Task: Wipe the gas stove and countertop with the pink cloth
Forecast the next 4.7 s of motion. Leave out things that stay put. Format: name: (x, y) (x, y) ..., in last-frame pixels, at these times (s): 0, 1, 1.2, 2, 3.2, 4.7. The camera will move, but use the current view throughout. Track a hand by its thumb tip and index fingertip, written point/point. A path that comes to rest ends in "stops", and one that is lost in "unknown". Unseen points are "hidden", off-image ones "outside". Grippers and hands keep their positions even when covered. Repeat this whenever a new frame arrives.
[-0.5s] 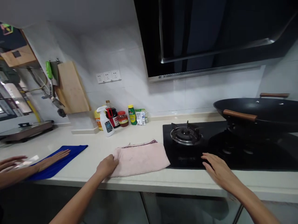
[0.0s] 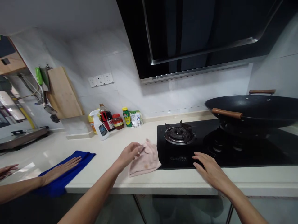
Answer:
pink cloth: (145, 159) (146, 139) (147, 147) (139, 152) (153, 185) (161, 182)
left hand: (141, 146)/(140, 146) (154, 136)/(148, 132) (156, 147)/(152, 140) (146, 149)/(142, 144) (160, 193)/(152, 176) (161, 187)/(162, 174)
right hand: (195, 163)/(192, 159) (195, 167)/(193, 162) (196, 167)/(194, 161) (197, 168)/(195, 161) (197, 168)/(195, 159) (209, 188)/(204, 175)

